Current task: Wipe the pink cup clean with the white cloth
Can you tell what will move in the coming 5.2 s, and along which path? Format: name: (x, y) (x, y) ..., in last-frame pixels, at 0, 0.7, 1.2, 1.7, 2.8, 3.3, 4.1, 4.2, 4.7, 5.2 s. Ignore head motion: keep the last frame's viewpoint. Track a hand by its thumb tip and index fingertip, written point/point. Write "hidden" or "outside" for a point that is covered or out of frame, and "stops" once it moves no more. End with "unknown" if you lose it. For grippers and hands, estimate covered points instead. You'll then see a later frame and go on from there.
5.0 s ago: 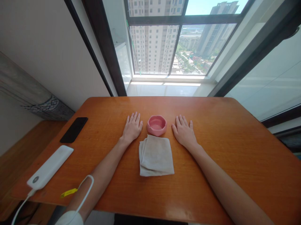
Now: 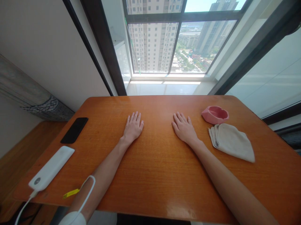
pink faceted cup: (215, 115) (215, 115) (215, 114) (211, 112) (158, 128) stops
white cloth: (232, 142) (232, 142) (232, 142) (232, 142) (232, 142) (229, 141) (163, 158) stops
right hand: (174, 123)/(174, 115) (173, 123)/(174, 115) (207, 116)/(213, 109) (206, 117)/(207, 113) (185, 128)/(184, 119) (229, 136)/(239, 140) (148, 180)/(150, 154) (145, 179)/(148, 154) (177, 127)/(178, 118) (176, 128)/(177, 119)

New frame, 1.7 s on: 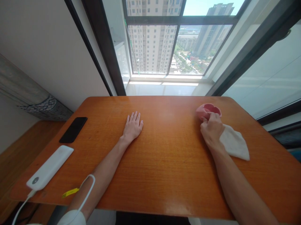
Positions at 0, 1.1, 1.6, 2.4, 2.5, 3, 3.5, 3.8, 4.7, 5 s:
pink faceted cup: (209, 112) (153, 128) stops
white cloth: (232, 142) (232, 142) (225, 140) (162, 157) (161, 157) (161, 159) (161, 159) (161, 159) (160, 158) (158, 157)
right hand: (204, 117)/(205, 113) (184, 127)/(183, 119) (225, 135)/(235, 139) (148, 178)/(149, 153) (145, 177)/(148, 153) (176, 126)/(177, 118) (175, 127)/(176, 119) (175, 127)/(176, 119) (163, 154)/(161, 154) (155, 166)/(156, 162)

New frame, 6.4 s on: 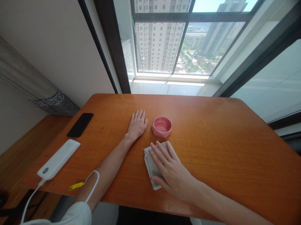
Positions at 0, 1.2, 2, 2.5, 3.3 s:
white cloth: (159, 162) (187, 137) (164, 125) (165, 127) (169, 134)
left hand: (146, 120)/(144, 112) (147, 120)/(144, 112) (147, 120)/(144, 112) (147, 120)/(144, 112) (165, 139)/(163, 119)
right hand: (153, 177)/(149, 153) (199, 130)/(191, 129) (161, 137)/(156, 124) (164, 136)/(161, 137) (166, 125)/(162, 129)

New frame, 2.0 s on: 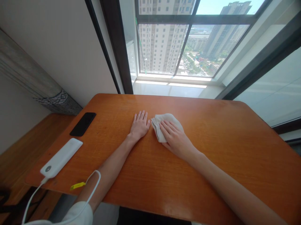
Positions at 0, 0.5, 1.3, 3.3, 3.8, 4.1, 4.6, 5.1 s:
white cloth: (166, 126) (167, 128) (174, 135) (173, 137) (173, 138) (171, 139) (173, 140) (172, 142)
left hand: (149, 120)/(146, 113) (149, 121)/(147, 113) (168, 141)/(166, 121) unknown
right hand: (163, 139)/(159, 126) (167, 138)/(163, 139) (169, 126)/(165, 130) (166, 138)/(165, 137) (168, 134)/(165, 132) (167, 144)/(169, 148) (166, 140)/(169, 141) (164, 145)/(171, 148)

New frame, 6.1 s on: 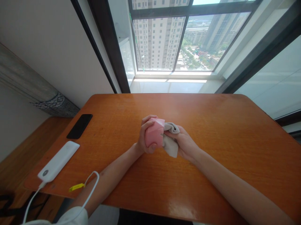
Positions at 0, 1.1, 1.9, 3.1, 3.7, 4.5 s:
left hand: (156, 150)/(153, 123) (155, 147)/(156, 116) (159, 148)/(155, 120) stops
right hand: (162, 132)/(162, 134) (164, 133)/(164, 133) (157, 145)/(164, 145) (157, 145)/(163, 145) (163, 131)/(162, 133) (164, 130)/(163, 130)

